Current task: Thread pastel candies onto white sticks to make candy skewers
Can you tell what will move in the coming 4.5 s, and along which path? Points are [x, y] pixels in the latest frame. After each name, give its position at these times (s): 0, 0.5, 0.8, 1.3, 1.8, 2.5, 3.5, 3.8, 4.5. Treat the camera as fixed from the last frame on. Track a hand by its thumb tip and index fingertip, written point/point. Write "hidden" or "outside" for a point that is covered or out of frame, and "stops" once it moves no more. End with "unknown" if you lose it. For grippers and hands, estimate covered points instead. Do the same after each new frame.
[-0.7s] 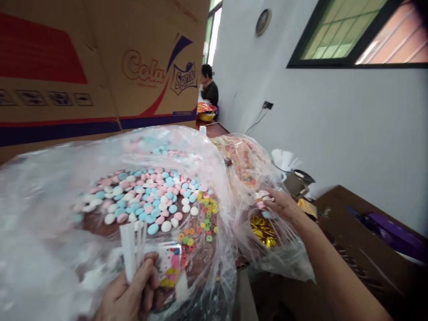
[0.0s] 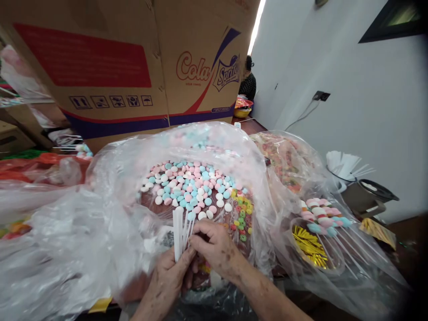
left hand: [197, 244]/[195, 269] [189, 241]/[191, 247] [191, 240]/[192, 256] [191, 241]/[191, 250] [190, 239]/[192, 252] [189, 239]/[191, 258] [190, 240]/[192, 253] [190, 240]/[191, 256] [191, 239]/[191, 259]
right hand: [194, 240]/[192, 246] [210, 208]/[202, 211] [208, 212]/[200, 216] [219, 204]/[219, 208] [216, 207]/[214, 211] [196, 219]/[195, 220] [204, 206]/[200, 208] [203, 216]/[203, 220] [205, 215]/[203, 219]

